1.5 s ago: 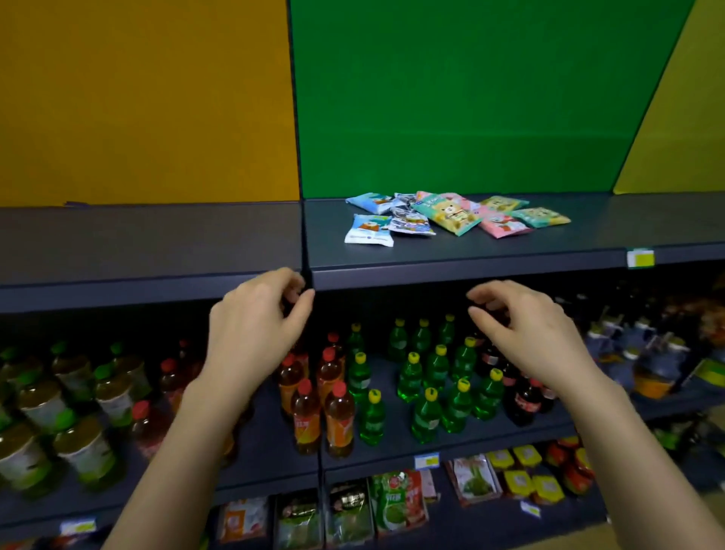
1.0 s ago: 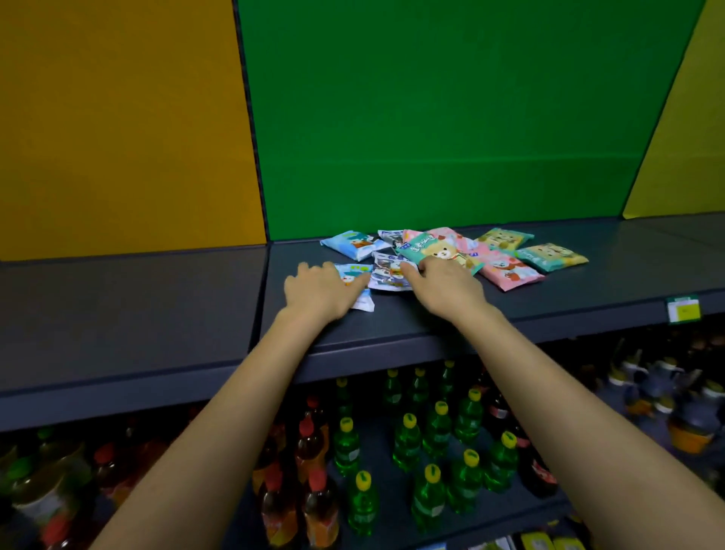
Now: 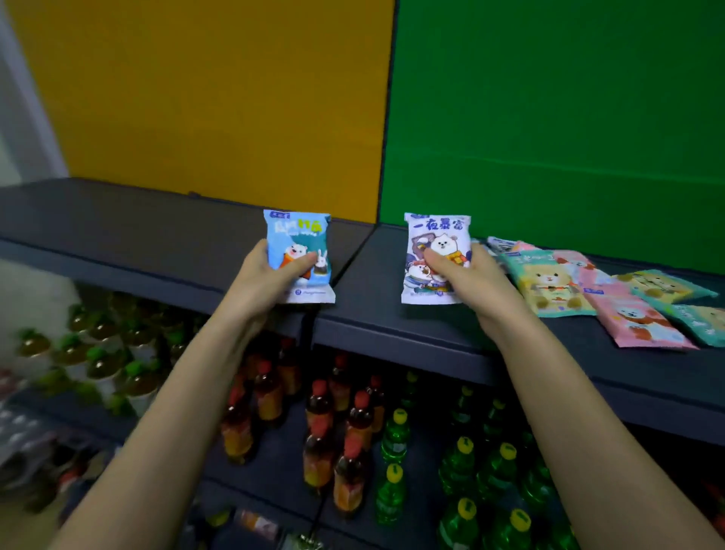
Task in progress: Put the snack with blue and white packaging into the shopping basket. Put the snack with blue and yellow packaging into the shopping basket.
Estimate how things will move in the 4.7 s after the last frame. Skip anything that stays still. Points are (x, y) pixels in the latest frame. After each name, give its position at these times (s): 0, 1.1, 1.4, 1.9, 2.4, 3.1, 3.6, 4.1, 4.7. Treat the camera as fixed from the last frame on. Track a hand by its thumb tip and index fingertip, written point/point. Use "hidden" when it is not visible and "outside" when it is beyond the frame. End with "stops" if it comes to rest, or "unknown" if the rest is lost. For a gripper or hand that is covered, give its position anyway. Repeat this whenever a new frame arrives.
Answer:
blue snack packet with bear and rabbit: (299, 256) outside outside outside outside outside stops
white and purple snack packet: (436, 259) outside outside outside outside outside outside stops
left hand: (313, 257)/(303, 246) outside outside outside outside outside outside outside outside
right hand: (421, 251)/(429, 251) outside outside outside outside outside outside outside outside/(66, 510)

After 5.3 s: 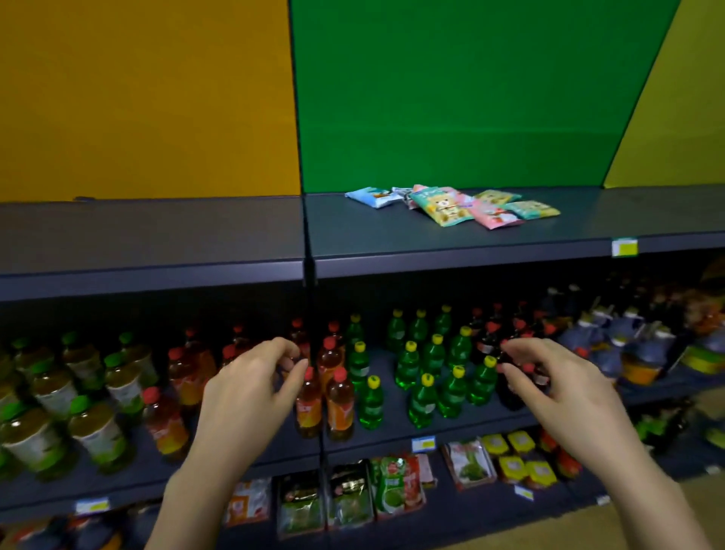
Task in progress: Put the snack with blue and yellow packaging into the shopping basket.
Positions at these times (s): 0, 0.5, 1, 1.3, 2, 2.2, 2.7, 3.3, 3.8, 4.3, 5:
blue snack packet with bear and rabbit: (375, 197) (375, 197) (379, 192) (378, 195) (356, 172) (288, 216) outside hidden outside outside outside
teal and yellow bear snack packet: (442, 205) (442, 205) (437, 205) (439, 199) (436, 180) (394, 193) (122, 462) outside outside outside outside
left hand: (308, 361)/(303, 354) (375, 243)/(365, 234) (383, 197)/(363, 194) (394, 188)/(354, 186) (369, 172)/(357, 165) (306, 216)/(284, 210) outside unknown
right hand: (501, 368)/(496, 347) (471, 248)/(469, 239) (430, 206)/(452, 210) (433, 198)/(440, 201) (433, 171)/(436, 174) (389, 187)/(393, 188) (107, 469)/(117, 449) outside outside outside outside

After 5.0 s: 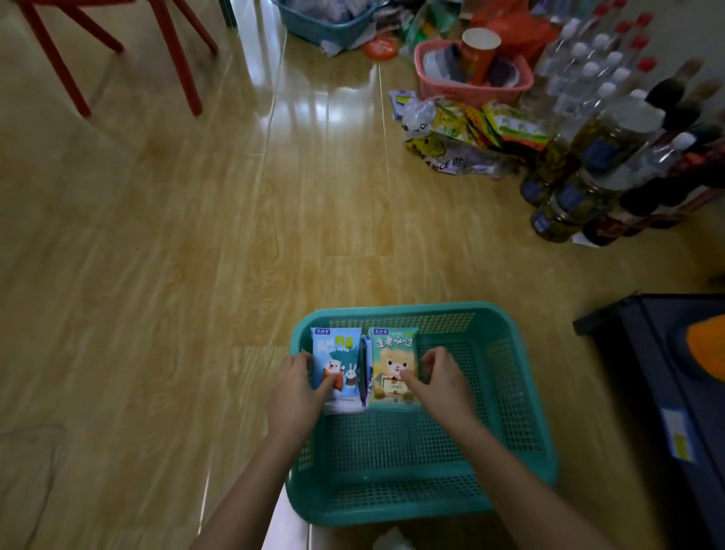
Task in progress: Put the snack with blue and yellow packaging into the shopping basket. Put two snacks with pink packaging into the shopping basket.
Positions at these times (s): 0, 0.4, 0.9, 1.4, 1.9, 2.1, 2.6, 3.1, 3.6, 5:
left hand: (335, 368)/(313, 359) outside/(242, 25) unknown

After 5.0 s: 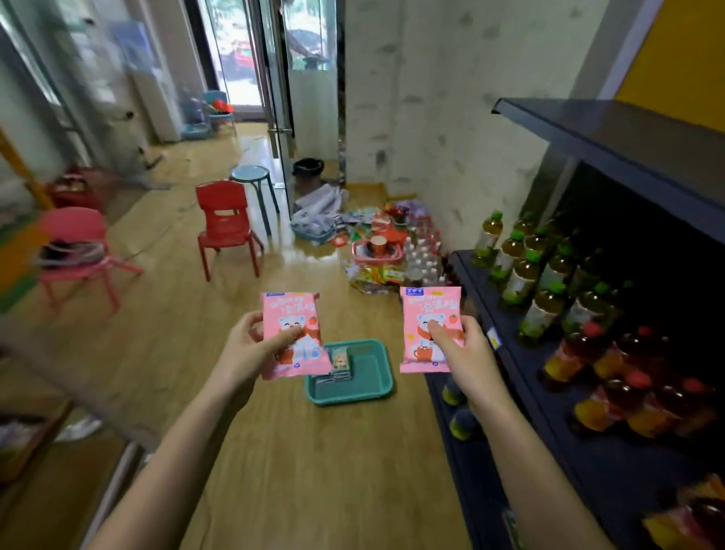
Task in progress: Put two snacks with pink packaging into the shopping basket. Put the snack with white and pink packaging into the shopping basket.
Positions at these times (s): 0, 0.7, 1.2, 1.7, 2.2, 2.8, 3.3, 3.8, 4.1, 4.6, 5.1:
pink polar bear snack packet: (293, 335) (296, 285) (311, 326) (319, 354) (320, 353) (322, 354) (321, 352) (321, 352) (321, 352) (321, 352) hidden
pink polar bear snack packet: (432, 329) (357, 280) (343, 324) (338, 352) (338, 354) (338, 354) (338, 352) (340, 352) (340, 352) (340, 352) hidden
left hand: (298, 332)/(284, 314) (299, 286)/(294, 286) (311, 327)/(308, 326) (318, 354)/(316, 356) (321, 352)/(313, 353) (324, 354)/(315, 354) (323, 352)/(313, 353) (311, 309)/(309, 311) (325, 224)/(322, 226) (389, 183)/(384, 185) (624, 356)/(618, 347)
right hand: (428, 323)/(436, 317) (355, 279)/(359, 279) (344, 322)/(345, 323) (340, 351)/(340, 354) (341, 353)/(347, 353) (343, 352)/(348, 354) (342, 350)/(347, 353) (357, 315)/(357, 314) (400, 238)/(402, 237) (495, 234)/(504, 233) outside

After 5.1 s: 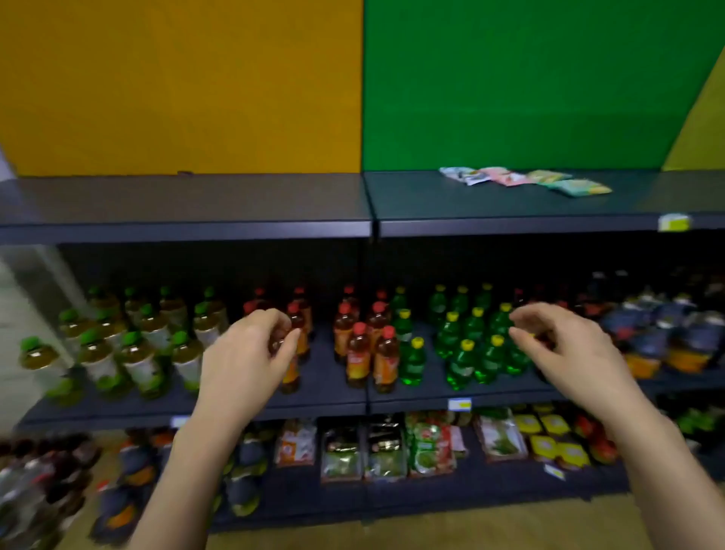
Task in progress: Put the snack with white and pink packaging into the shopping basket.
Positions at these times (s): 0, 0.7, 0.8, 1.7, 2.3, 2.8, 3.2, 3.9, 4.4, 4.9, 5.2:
white and purple snack packet: (462, 175) (462, 175) (462, 175) (466, 173) (502, 154) (540, 170) (525, 163) (305, 295) outside outside outside
pink polar bear snack packet: (506, 176) (506, 176) (506, 176) (503, 173) (583, 156) (594, 184) (590, 187) (395, 213) (85, 498) outside outside
teal and yellow bear snack packet: (548, 176) (548, 176) (548, 176) (548, 176) (548, 176) (540, 184) (541, 171) (306, 283) outside outside outside
teal and yellow bear snack packet: (579, 187) (579, 187) (579, 187) (579, 187) (579, 187) (568, 187) (562, 191) (356, 215) (6, 535) outside outside
left hand: (300, 330)/(291, 329) (483, 213)/(473, 216) (481, 196)/(470, 198) (490, 170)/(452, 177) (510, 158)/(509, 156) (555, 172)/(541, 173) (536, 170)/(532, 167) (294, 285)/(296, 279) outside outside outside
right hand: (509, 334)/(507, 325) (599, 226)/(595, 223) (580, 206)/(576, 202) (488, 176)/(507, 176) (568, 151)/(568, 162) (580, 183)/(580, 184) (572, 183)/(575, 195) (367, 211)/(368, 215) (49, 508)/(37, 512) outside outside

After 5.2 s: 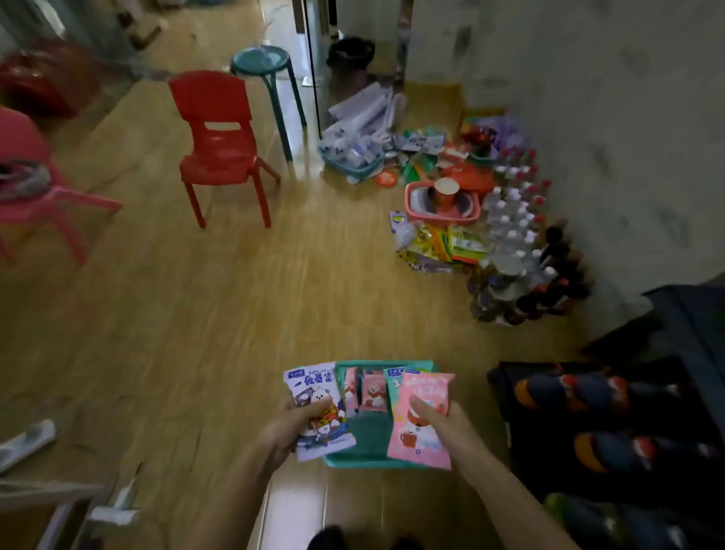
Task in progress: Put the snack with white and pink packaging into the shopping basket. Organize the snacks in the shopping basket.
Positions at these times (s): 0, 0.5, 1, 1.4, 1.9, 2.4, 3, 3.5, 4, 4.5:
white and purple snack packet: (318, 411) (342, 388) (345, 383) (347, 385) (348, 408) (348, 435) stops
pink polar bear snack packet: (421, 418) (381, 397) (377, 390) (380, 395) (403, 404) (410, 434) (405, 435) stops
teal and yellow bear snack packet: (346, 427) (346, 408) (345, 399) (346, 407) (342, 391) stops
teal and yellow bear snack packet: (398, 384) (370, 382) (367, 379) (369, 383) (376, 388) (376, 388) (376, 388) (375, 387) (375, 384) (407, 381)
left hand: (329, 406)/(330, 396) (346, 387)/(339, 378) (350, 377)/(338, 379) (355, 382)/(338, 382) (351, 404)/(345, 398) (350, 431)/(343, 429) (343, 434)/(340, 428) (341, 400)/(335, 402) (361, 392)/(336, 383) (357, 388)/(343, 380)
right hand: (411, 405)/(410, 401) (377, 387)/(382, 385) (376, 379)/(387, 378) (378, 384)/(386, 384) (408, 390)/(409, 389) (409, 425)/(415, 419) (406, 415)/(415, 404) (379, 387)/(387, 383) (377, 379)/(387, 381) (407, 379)/(411, 378)

